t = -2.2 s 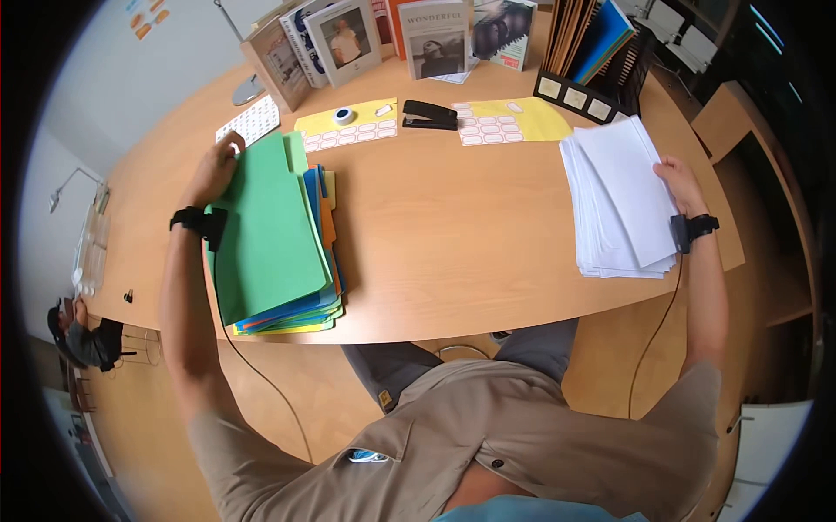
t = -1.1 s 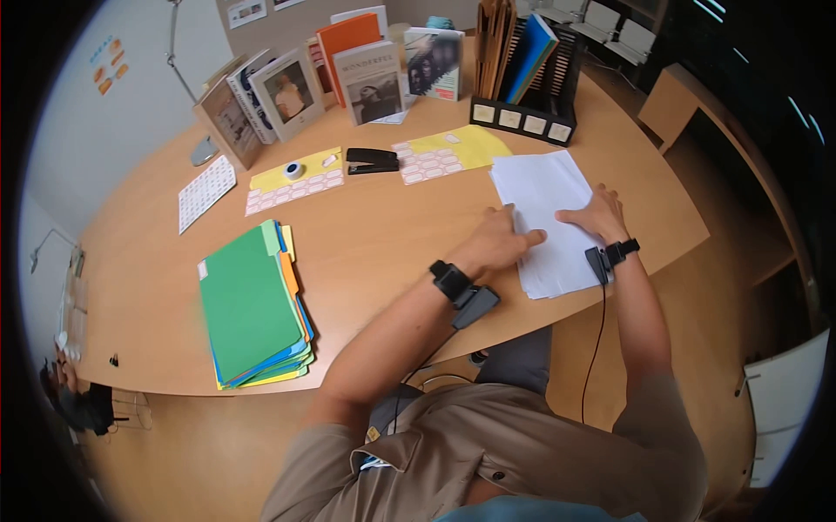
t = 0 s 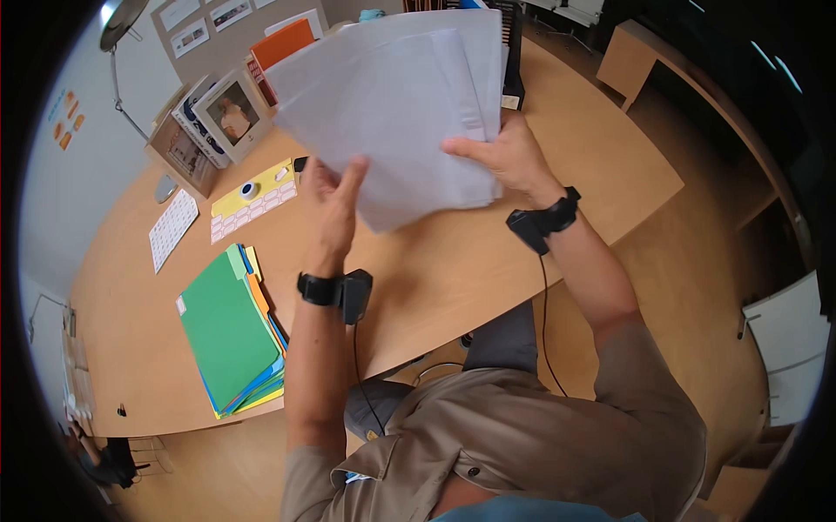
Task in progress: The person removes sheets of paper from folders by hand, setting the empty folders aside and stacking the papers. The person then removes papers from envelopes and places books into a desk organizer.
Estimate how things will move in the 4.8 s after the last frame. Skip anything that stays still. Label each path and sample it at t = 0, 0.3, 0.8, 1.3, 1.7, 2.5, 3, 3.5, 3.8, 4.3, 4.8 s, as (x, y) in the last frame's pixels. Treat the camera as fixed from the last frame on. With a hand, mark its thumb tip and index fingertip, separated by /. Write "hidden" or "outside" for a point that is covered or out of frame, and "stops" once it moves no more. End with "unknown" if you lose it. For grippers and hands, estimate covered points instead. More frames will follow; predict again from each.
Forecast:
stack of white paper: (398, 115) (391, 150) (385, 141) (383, 147) (379, 151) (402, 147) (408, 145) (360, 138) (363, 142) (362, 132) (537, 169)
left hand: (370, 159)/(356, 142) (356, 181)/(333, 150) (355, 180)/(311, 139) (321, 147)/(303, 96) (320, 145)/(301, 104) (381, 131)/(397, 57) (386, 125)/(431, 46) (325, 173)/(316, 152) (340, 195)/(335, 182) (349, 191)/(340, 174) (226, 299)/(201, 263)
right hand: (447, 149)/(451, 116) (421, 161)/(427, 120) (414, 164)/(420, 132) (407, 166)/(418, 126) (402, 174)/(410, 140) (400, 193)/(402, 173) (400, 192)/(402, 175) (397, 183)/(399, 165) (406, 196)/(406, 185) (406, 189)/(407, 184) (574, 194)/(565, 182)

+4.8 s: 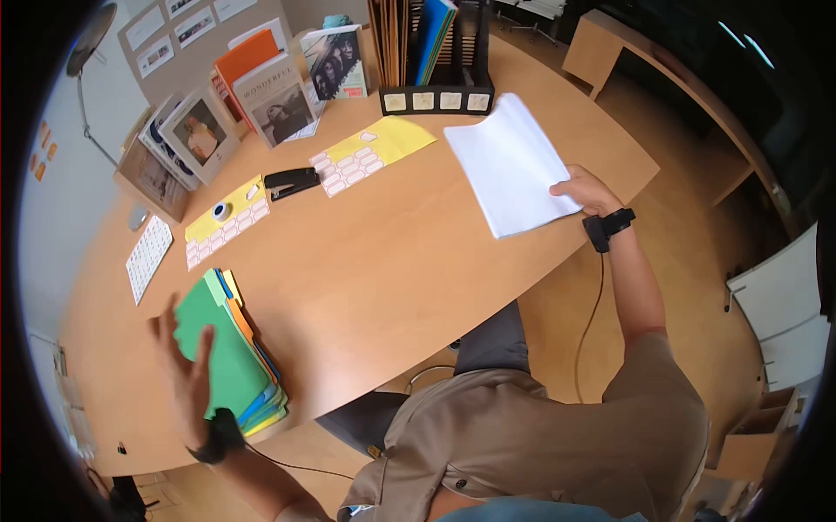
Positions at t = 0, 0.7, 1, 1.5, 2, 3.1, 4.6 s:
green-topped stack of colored folders: (231, 352) (221, 353) (222, 354) (228, 320) (228, 289) (208, 322) (240, 300)
left hand: (208, 330)/(179, 295) (209, 371)/(197, 376) (214, 368)/(208, 376) (199, 357)/(191, 350) (226, 360)/(173, 345) (193, 345)/(113, 345) (236, 346)/(196, 332)
right hand: (551, 189)/(542, 177) (300, 307)/(292, 281) (258, 357)/(249, 317) (271, 316)/(278, 263) (270, 283)/(262, 231) (241, 166)/(239, 194) (299, 307)/(281, 269)

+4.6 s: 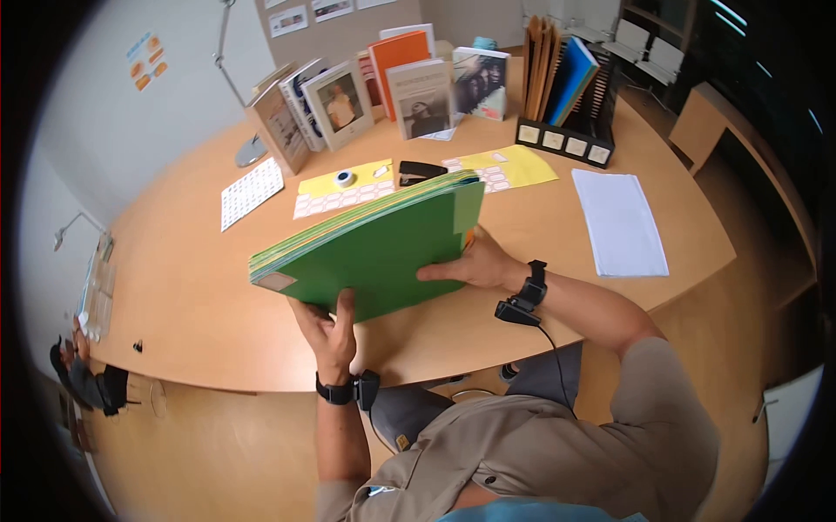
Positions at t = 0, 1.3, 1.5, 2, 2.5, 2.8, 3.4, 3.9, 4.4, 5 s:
green-topped stack of colored folders: (375, 251) (299, 286) (294, 282) (336, 266) stops
bunch of blue, green and orange folders: (572, 78) (572, 78) (572, 78) (572, 78) (571, 76) (569, 75) (598, 91) (455, 209) (465, 272) (467, 282)
orange folder: hidden hidden hidden hidden hidden hidden hidden (450, 210) (460, 276) (462, 284)
left hand: (343, 293)/(306, 267) (258, 305)/(257, 292) (256, 305)/(254, 299) (374, 326)/(344, 265) (463, 257)/(469, 234) (461, 257)/(463, 247) (458, 246)/(455, 213) (433, 295)/(445, 222) (401, 241)/(414, 239) (408, 242)/(377, 228)
right hand: (422, 277)/(415, 240) (417, 313)/(417, 314) (433, 303)/(432, 303) (566, 140)/(563, 138) (559, 94)/(571, 101) (558, 98)/(561, 108) (635, 45)/(629, 62) (460, 285)/(469, 248) (503, 201)/(514, 186) (496, 221)/(502, 212)

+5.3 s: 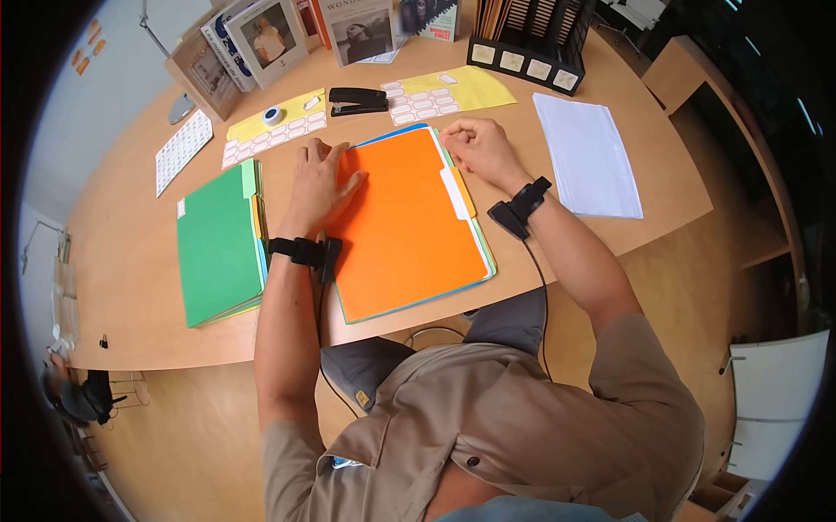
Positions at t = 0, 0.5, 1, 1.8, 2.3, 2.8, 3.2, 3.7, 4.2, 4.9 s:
orange folder: (405, 226) (412, 228) (415, 226) (369, 225) (358, 245) (298, 258) (372, 243) (230, 223) (228, 242) (216, 248)
white sheet of paper: hidden hidden hidden (431, 210) (407, 215) (409, 217) (423, 188) (454, 162) (481, 156) (584, 153)
left hand: (357, 176)/(344, 145) (356, 171)/(350, 154) (340, 172)/(338, 156) (304, 151)/(316, 151) (284, 147)/(295, 134) (262, 159)/(272, 157) (321, 158)/(320, 146) (177, 170)/(187, 154) (185, 210)/(182, 199) (328, 182)/(311, 142)
right hand: (447, 143)/(448, 144) (440, 155)/(442, 146) (430, 162)/(435, 142) (446, 129)/(442, 134) (424, 163)/(438, 140) (429, 161)/(445, 141) (454, 132)/(464, 143) (500, 105)/(494, 110) (534, 90)/(523, 87) (608, 106)/(610, 107)

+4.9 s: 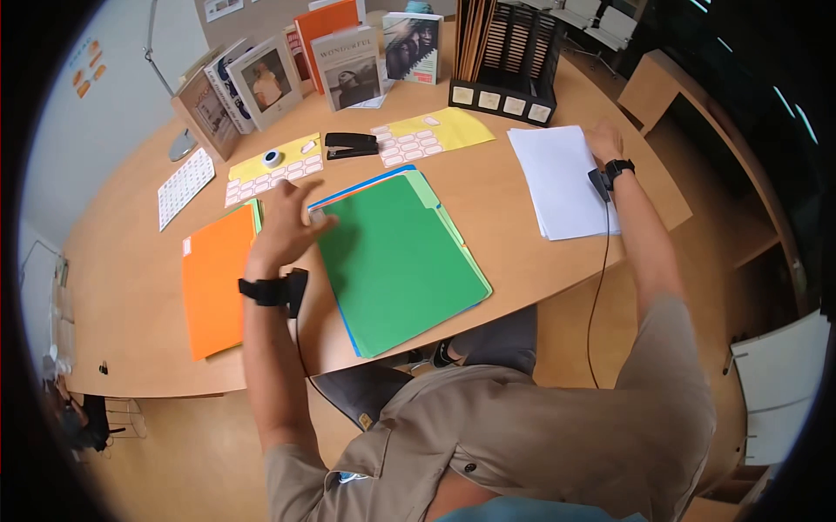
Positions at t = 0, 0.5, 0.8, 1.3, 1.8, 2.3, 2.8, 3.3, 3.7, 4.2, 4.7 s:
green folder: (401, 264) (407, 260) (406, 261) (410, 267) (409, 266) (392, 252) (392, 245) (402, 253) stops
left hand: (328, 220)/(311, 183) (340, 244)/(322, 205) (334, 226)/(324, 201) (327, 224)/(317, 214) (341, 232)/(312, 215) (313, 211)/(323, 198) (297, 200)/(308, 193) (319, 210)/(333, 183) (317, 204)/(324, 193) (323, 203)/(333, 197) (320, 204)/(330, 199)
right hand: (580, 133)/(583, 133) (427, 179)/(425, 175) (425, 186)/(425, 183) (419, 192)/(422, 185) (421, 194)/(422, 186) (421, 177)/(417, 180) (422, 173)/(405, 183) (423, 177)/(410, 194) (417, 182)/(404, 198) (425, 169)/(408, 192) (424, 174)/(406, 190)

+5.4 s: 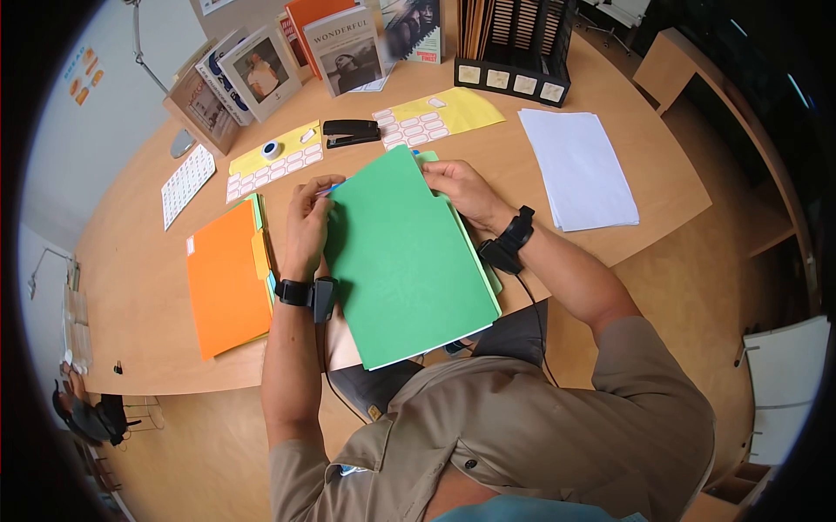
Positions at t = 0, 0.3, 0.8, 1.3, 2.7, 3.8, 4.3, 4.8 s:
green folder: (408, 258) (411, 254) (304, 250) (238, 270) (228, 275) stops
white sheet of paper: hidden (423, 157) (410, 194) (422, 228) (581, 169) stops
green folder: hidden hidden (439, 302) (439, 302) (400, 252) (390, 242) (390, 246) (395, 266)
left hand: (327, 201)/(338, 185) (334, 208)/(343, 180) (223, 196)/(227, 201) (193, 240)/(201, 222) (344, 229)/(321, 186) (305, 195)/(319, 186) (308, 191)/(323, 181) (328, 201)/(344, 183)
right hand: (420, 177)/(406, 185) (420, 174)/(409, 173) (457, 139)/(447, 137) (446, 163)/(433, 156) (554, 102)/(555, 97) (422, 175)/(407, 158) (414, 185)/(403, 184) (427, 171)/(412, 197)

